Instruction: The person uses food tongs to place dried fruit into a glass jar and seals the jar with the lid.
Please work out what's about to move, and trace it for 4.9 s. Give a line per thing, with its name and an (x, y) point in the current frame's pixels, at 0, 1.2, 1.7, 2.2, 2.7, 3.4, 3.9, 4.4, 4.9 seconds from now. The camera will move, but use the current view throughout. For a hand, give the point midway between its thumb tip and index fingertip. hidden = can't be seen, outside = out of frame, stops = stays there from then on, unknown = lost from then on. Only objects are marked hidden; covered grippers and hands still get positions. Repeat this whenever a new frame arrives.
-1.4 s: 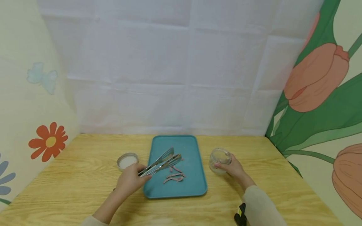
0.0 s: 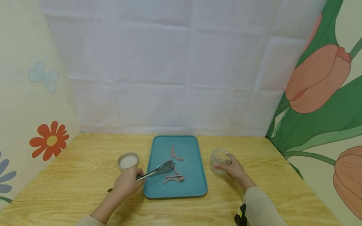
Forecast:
metal food tongs: (149, 174) (147, 168) (152, 162) (164, 154) (179, 151) (194, 152) (199, 158) (200, 160) (201, 159)
pink dried fruit strip: (174, 169) (172, 159) (176, 149) (188, 139) (203, 136) (216, 139) (220, 146) (221, 150) hidden
left hand: (138, 180) (138, 174) (144, 167) (156, 160) (174, 156) (186, 158) (190, 162) stops

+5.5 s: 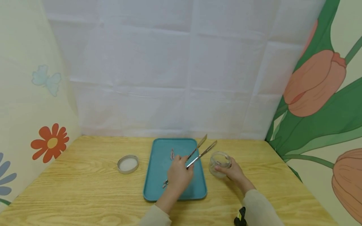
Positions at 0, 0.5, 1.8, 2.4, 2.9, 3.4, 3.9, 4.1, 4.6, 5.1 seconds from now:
metal food tongs: (193, 159) (175, 156) (163, 165) (162, 166) (162, 167) (163, 166) (164, 160) (167, 157) (175, 152) (183, 154)
pink dried fruit strip: (178, 160) (178, 160) (178, 160) (177, 160) (178, 160) (177, 157) (179, 147) (181, 144) (188, 137) (196, 137)
left hand: (185, 161) (169, 159) (155, 167) (153, 169) (152, 171) (152, 172) (157, 164) (160, 162) (168, 158) (177, 159)

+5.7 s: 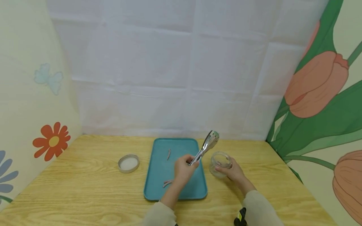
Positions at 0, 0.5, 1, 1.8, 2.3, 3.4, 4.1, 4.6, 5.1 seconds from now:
metal food tongs: (199, 156) (205, 161) (205, 165) (198, 162) (183, 157) (157, 158) (158, 163) stops
pink dried fruit strip: (212, 139) (219, 145) (220, 152) hidden hidden hidden hidden hidden hidden
left hand: (191, 162) (198, 167) (199, 171) (192, 168) (178, 162) (152, 162) (149, 168) (148, 171) (148, 172)

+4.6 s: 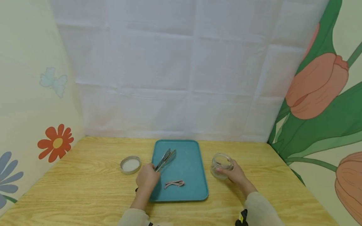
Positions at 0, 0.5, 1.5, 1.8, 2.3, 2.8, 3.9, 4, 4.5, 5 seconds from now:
metal food tongs: (159, 166) (158, 167) (161, 165) (165, 164) (174, 159) (186, 157) (204, 166) stops
short pink dried fruit strip: (170, 156) (170, 155) (172, 153) (178, 150) (188, 143) (201, 141) (219, 150) (219, 151) hidden hidden
left hand: (150, 172) (149, 173) (152, 171) (158, 168) (168, 163) (180, 162) (197, 171) stops

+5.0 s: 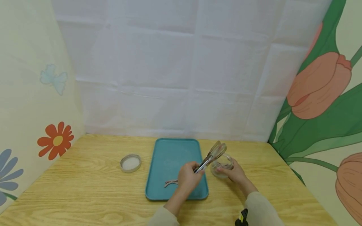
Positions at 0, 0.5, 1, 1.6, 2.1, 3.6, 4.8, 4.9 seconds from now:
metal food tongs: (204, 164) (197, 160) (184, 158) (171, 161) (162, 163) (153, 179) stops
left hand: (196, 170) (191, 166) (178, 164) (164, 166) (155, 169) (142, 184) stops

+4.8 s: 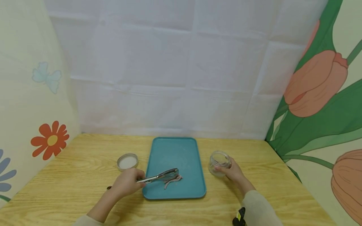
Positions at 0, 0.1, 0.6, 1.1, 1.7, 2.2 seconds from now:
metal food tongs: (150, 179) (150, 179) (149, 177) (148, 169) (153, 158) (167, 152)
pink dried fruit strip: (172, 177) (172, 176) (173, 173) (171, 158) (174, 144) (187, 135)
left hand: (139, 184) (139, 184) (139, 182) (139, 175) (145, 164) (159, 158)

